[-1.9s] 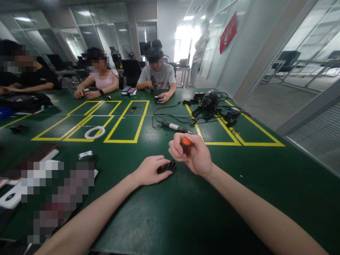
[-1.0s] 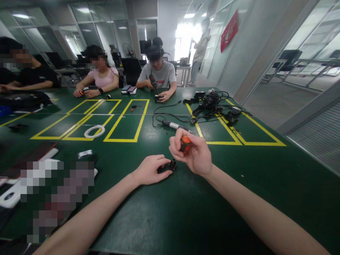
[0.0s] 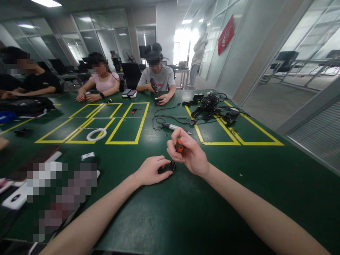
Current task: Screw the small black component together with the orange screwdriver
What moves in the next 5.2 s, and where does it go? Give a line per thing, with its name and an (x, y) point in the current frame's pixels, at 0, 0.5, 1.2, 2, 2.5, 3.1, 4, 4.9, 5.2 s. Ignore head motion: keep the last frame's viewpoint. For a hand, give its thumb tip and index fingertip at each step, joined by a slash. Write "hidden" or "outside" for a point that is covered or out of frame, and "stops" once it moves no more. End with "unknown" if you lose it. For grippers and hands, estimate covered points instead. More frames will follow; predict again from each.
right hand: (178, 137)/(177, 146) (184, 132)/(182, 141) (178, 139)/(177, 147) (182, 136)/(181, 153) (182, 133)/(182, 151) (183, 134)/(182, 149) (180, 133)/(180, 150) (183, 133)/(181, 146) (186, 131)/(180, 148)

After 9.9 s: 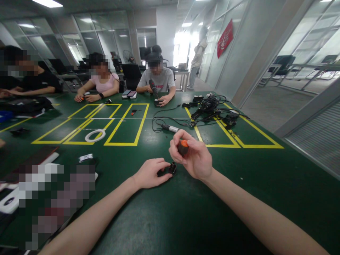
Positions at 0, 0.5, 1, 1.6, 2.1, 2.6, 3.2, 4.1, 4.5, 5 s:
right hand: (184, 139)/(179, 146) (183, 140)/(180, 147) (182, 137)/(181, 149) (185, 132)/(183, 153) (186, 132)/(183, 149) (186, 134)/(183, 148) (184, 139)/(181, 147) (186, 135)/(183, 150) (183, 136)/(184, 153) (184, 134)/(187, 152)

